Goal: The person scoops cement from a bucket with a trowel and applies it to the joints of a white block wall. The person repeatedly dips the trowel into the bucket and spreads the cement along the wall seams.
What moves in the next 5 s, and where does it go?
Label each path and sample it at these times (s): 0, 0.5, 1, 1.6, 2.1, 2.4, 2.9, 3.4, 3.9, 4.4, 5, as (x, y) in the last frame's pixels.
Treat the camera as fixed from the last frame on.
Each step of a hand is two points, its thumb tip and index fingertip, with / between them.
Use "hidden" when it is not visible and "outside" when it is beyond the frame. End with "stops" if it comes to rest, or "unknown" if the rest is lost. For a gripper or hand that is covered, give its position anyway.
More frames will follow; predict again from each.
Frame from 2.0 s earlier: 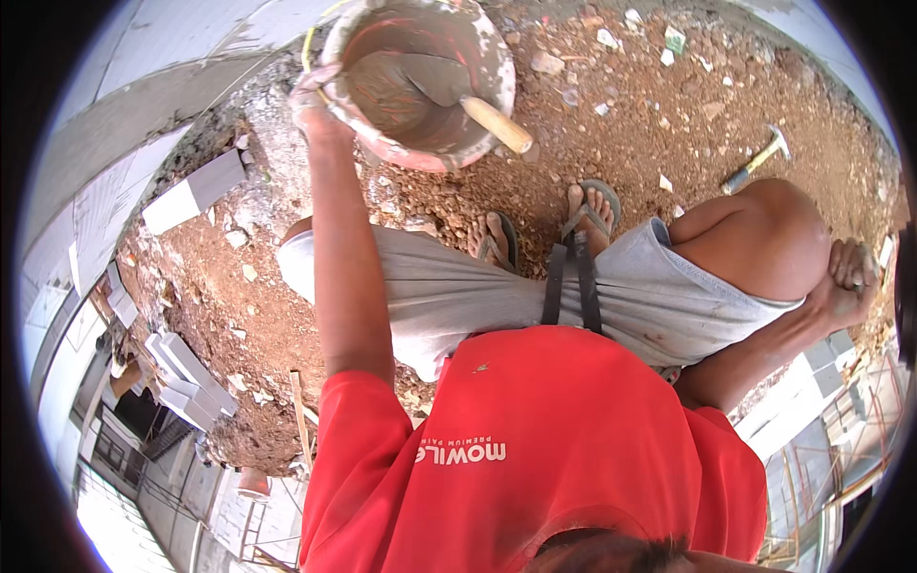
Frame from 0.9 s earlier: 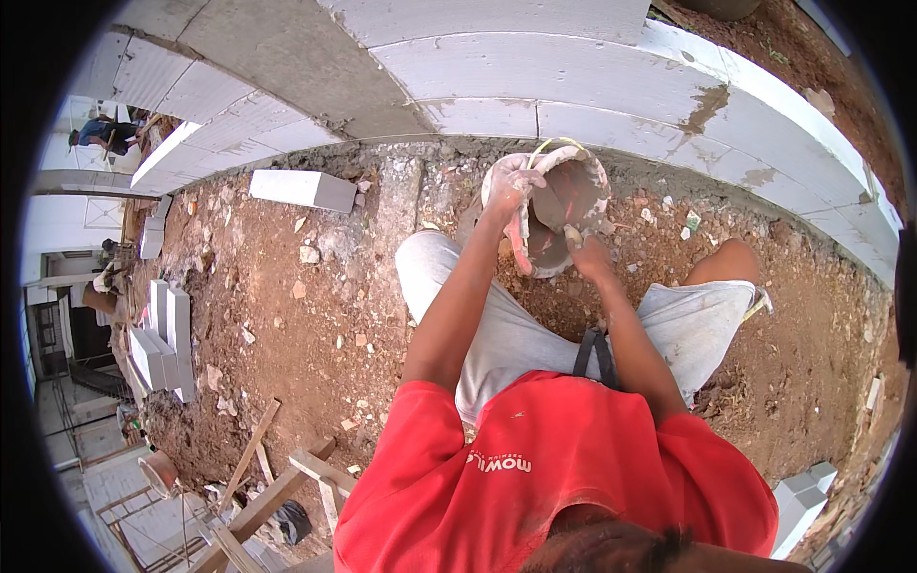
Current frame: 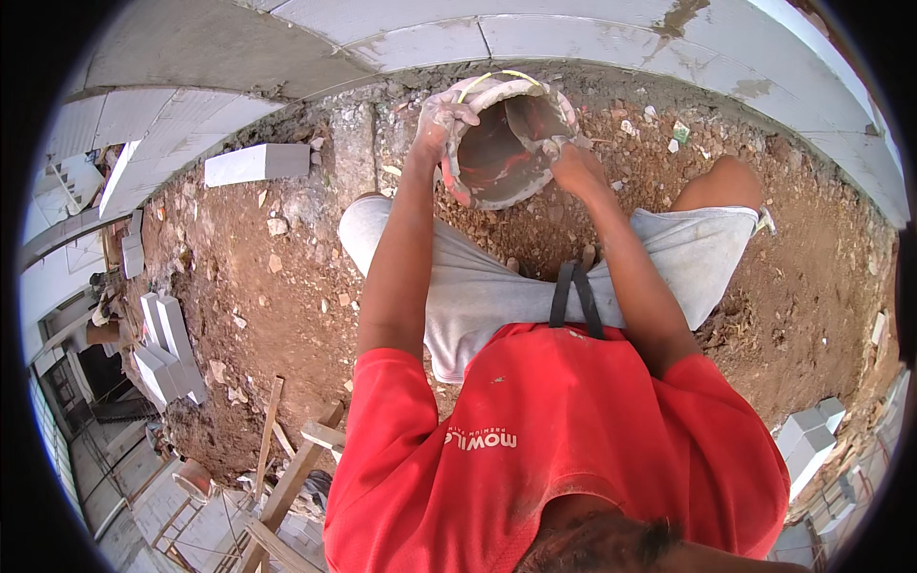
cement-stained orange bucket: (507, 140) (494, 137) (499, 135) (504, 138) (511, 135) (515, 134) (524, 131) (525, 131) (529, 128) (519, 136) (518, 137)
wooden-handled trowel: (542, 135) (505, 131) (509, 159) (496, 142) (521, 157) (526, 158) (528, 135) (532, 140) (536, 145) (531, 143) (525, 141)
left hand: (472, 113)/(477, 114) (447, 112)/(454, 97) (450, 109)/(458, 96) (472, 106)/(477, 104) (483, 100)/(492, 100) (492, 93)/(501, 94) (507, 91)/(517, 87) (502, 91)/(514, 85) (518, 93)/(530, 78) (510, 95)/(518, 103) (492, 112)/(501, 96)
right hand: (556, 161)/(562, 156) (522, 154)/(529, 138) (518, 182)/(526, 165) (513, 170)/(525, 153) (534, 180)/(546, 167) (538, 178)/(548, 164) (542, 174)/(558, 163) (544, 168)/(554, 158) (544, 178)/(552, 168) (538, 162)/(550, 154) (538, 153)/(538, 154)

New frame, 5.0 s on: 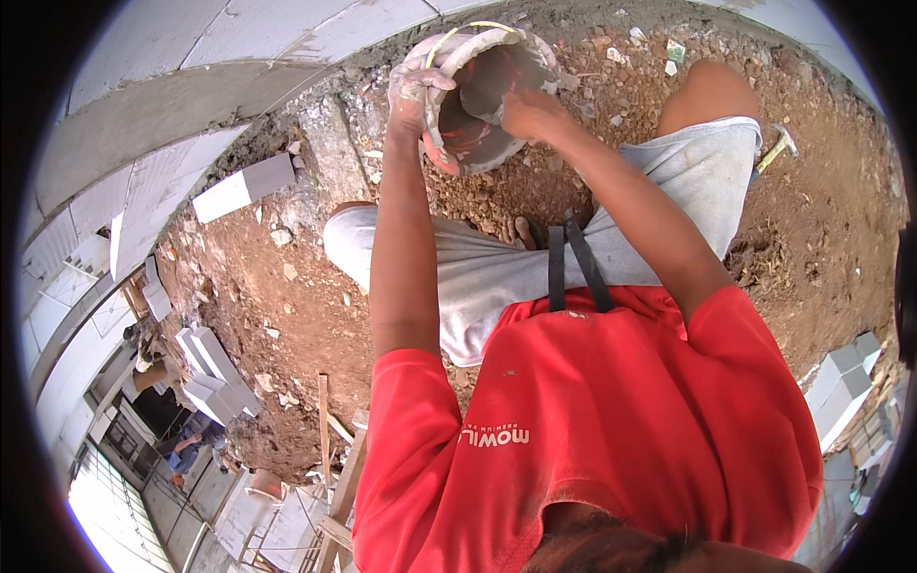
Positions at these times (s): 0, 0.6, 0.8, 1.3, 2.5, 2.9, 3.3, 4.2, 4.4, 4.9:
cement-stained orange bucket: (483, 100) (471, 111) (466, 113) (463, 112) (360, 132) (358, 130) (353, 131) (357, 132) stops
wooden-handled trowel: (494, 100) (489, 119) (485, 125) (477, 126) (495, 71) (467, 0) outside (493, 10) (503, 6) (500, 20)
left hand: (445, 82)/(451, 61) (415, 94)/(428, 70) (407, 100)/(422, 80) (395, 101)/(406, 82) (310, 128)/(313, 128) (320, 112)/(318, 107) (312, 121)/(306, 119) (318, 122)/(312, 111) stops
right hand: (512, 110)/(513, 110) (503, 113)/(510, 103) (500, 118)/(510, 110) (484, 123)/(490, 115) (514, 107)/(522, 78) (474, 5)/(497, 11) outside (504, 36)/(525, 25) (514, 33)/(527, 23) (501, 44)/(512, 61)

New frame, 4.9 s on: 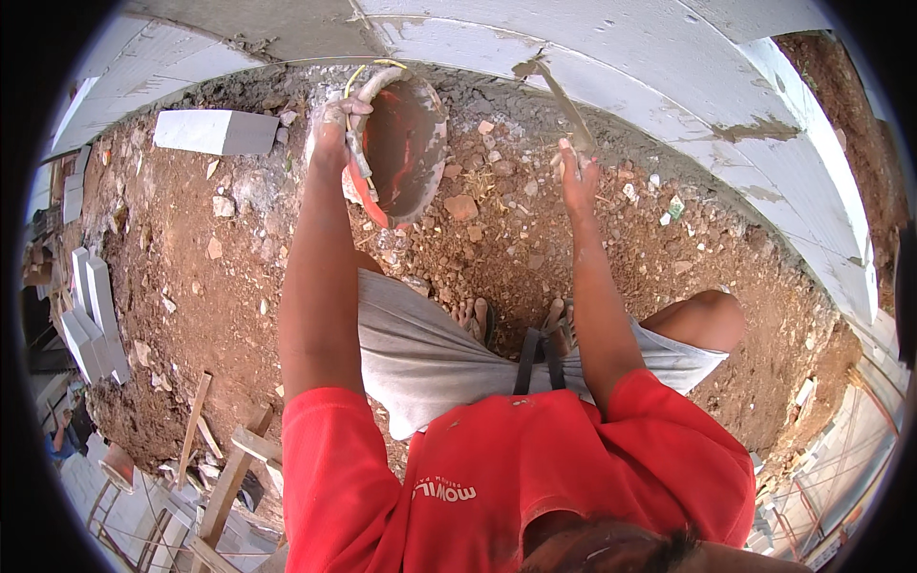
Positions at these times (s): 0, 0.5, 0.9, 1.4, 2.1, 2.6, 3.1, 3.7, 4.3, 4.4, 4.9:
wooden-handled trowel: (572, 122) (567, 95) (583, 120) (589, 101) (562, 99) (598, 116) (583, 103) (555, 137) (589, 103) (606, 111) (560, 114)
right hand: (560, 143)/(555, 161) (569, 112)/(563, 142) (572, 155)/(578, 155) (579, 140)/(590, 133) (553, 123)/(547, 143) (589, 140)/(588, 156) (575, 133)/(586, 135) (554, 166)/(570, 164) (595, 132)/(617, 144) (605, 144)/(625, 154) (559, 150)/(577, 147)

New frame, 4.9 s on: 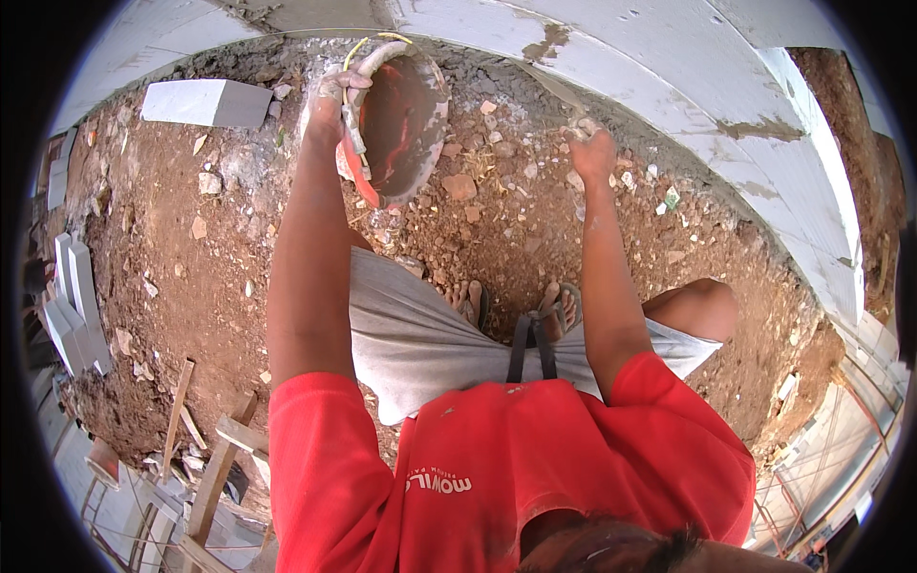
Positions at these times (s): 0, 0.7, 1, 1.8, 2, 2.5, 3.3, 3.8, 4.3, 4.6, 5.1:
cement-stained orange bucket: (393, 122) (391, 121) (393, 122) (403, 138) (447, 146) (426, 152) (417, 151) (414, 148) (411, 137) (427, 131) (435, 130)
wooden-handled trowel: (567, 100) (577, 113) (583, 100) (512, 179) (522, 163) (474, 218) (421, 184) (399, 169) (534, 156) (586, 130) (608, 93)
left hand: (367, 80)/(372, 66) (368, 79)/(375, 61) (373, 80)/(378, 63) (395, 86)/(402, 83) (428, 90)/(440, 80) (372, 86)/(386, 103) (369, 94)/(387, 80) (352, 91)/(373, 77) (359, 86)/(378, 75) (374, 78)/(384, 70) (390, 76)/(397, 62)
right hand: (564, 135)/(582, 133) (576, 148)/(595, 142) (581, 132)/(596, 133) (549, 216)/(558, 190) (557, 195)/(565, 171) (503, 242)/(504, 221) (451, 200)/(459, 202) (400, 196)/(409, 184) (534, 200)/(539, 186) (575, 157)/(597, 144) (612, 112)/(620, 119)

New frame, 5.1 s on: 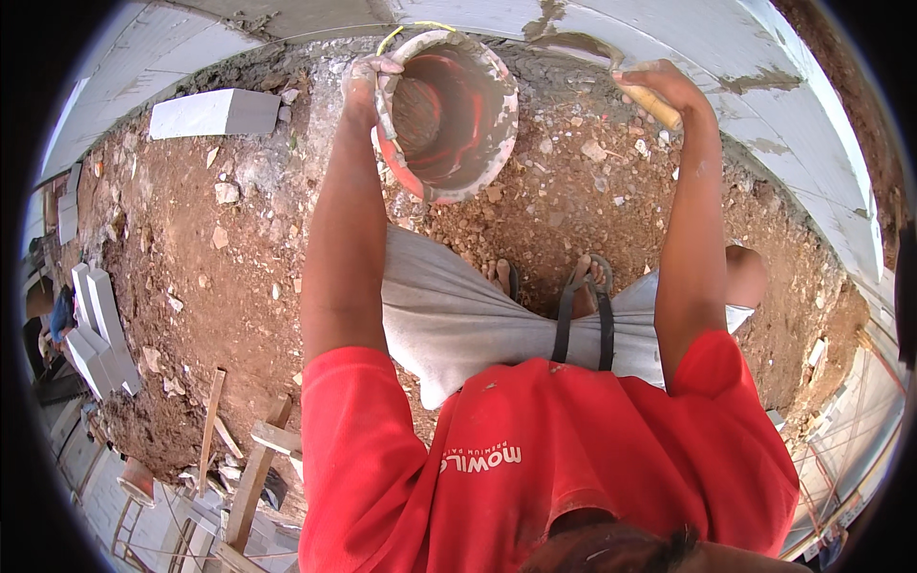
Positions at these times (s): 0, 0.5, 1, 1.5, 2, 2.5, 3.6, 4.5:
wooden-handled trowel: (609, 60) (586, 77) (609, 71) (593, 73) (606, 72) (634, 65) (590, 92) (578, 88)
left hand: (394, 67)/(399, 54) (399, 63)/(398, 56) (405, 63)/(401, 58) (412, 58)/(411, 52) (408, 62)/(407, 57) (404, 62)/(402, 57) (417, 55)/(414, 49) (412, 57)/(414, 53)
right hand: (615, 78)/(624, 84) (590, 115)/(603, 100) (613, 108)/(626, 93) (594, 107)/(606, 96) (601, 109)/(618, 99) (626, 108)/(639, 99) (600, 131)/(611, 116) (582, 114)/(593, 111)

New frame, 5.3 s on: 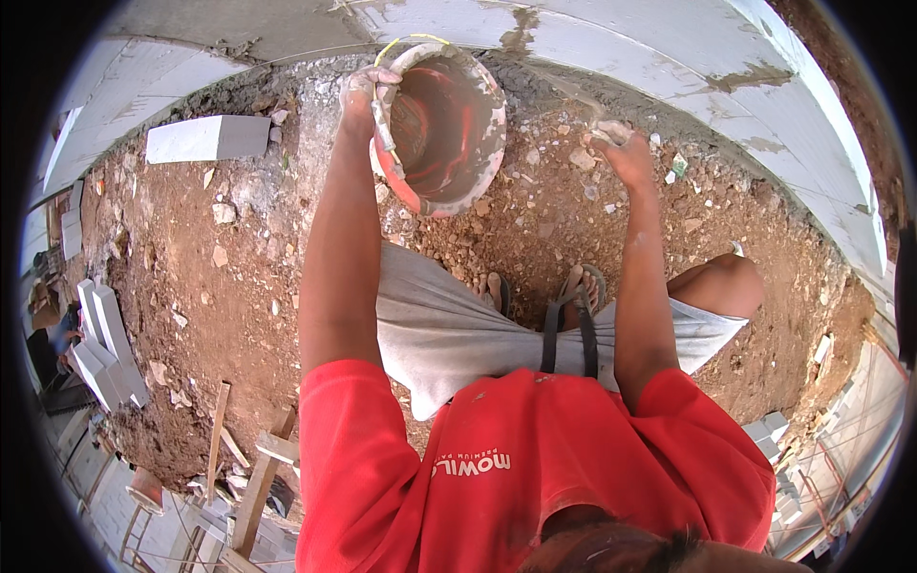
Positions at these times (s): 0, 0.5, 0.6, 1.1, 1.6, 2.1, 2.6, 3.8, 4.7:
wooden-handled trowel: (585, 103) (576, 82) (579, 85) (569, 79) (571, 92) (581, 99) (590, 87) (572, 59) (568, 73)
left hand: (378, 84)/(379, 75) (392, 78)/(393, 68) (390, 76)/(392, 67) (384, 72)/(393, 69) (382, 78)/(387, 70) (399, 70)/(403, 63) (394, 74)/(400, 64) (395, 70)/(395, 67) (407, 70)/(406, 63)
right hand: (579, 135)/(591, 123) (581, 120)/(593, 106) (587, 125)/(599, 110) (577, 113)/(587, 104) (583, 126)/(593, 115) (584, 130)/(593, 118) (595, 112)/(602, 108) (578, 85)/(596, 82) (571, 98)/(586, 93)

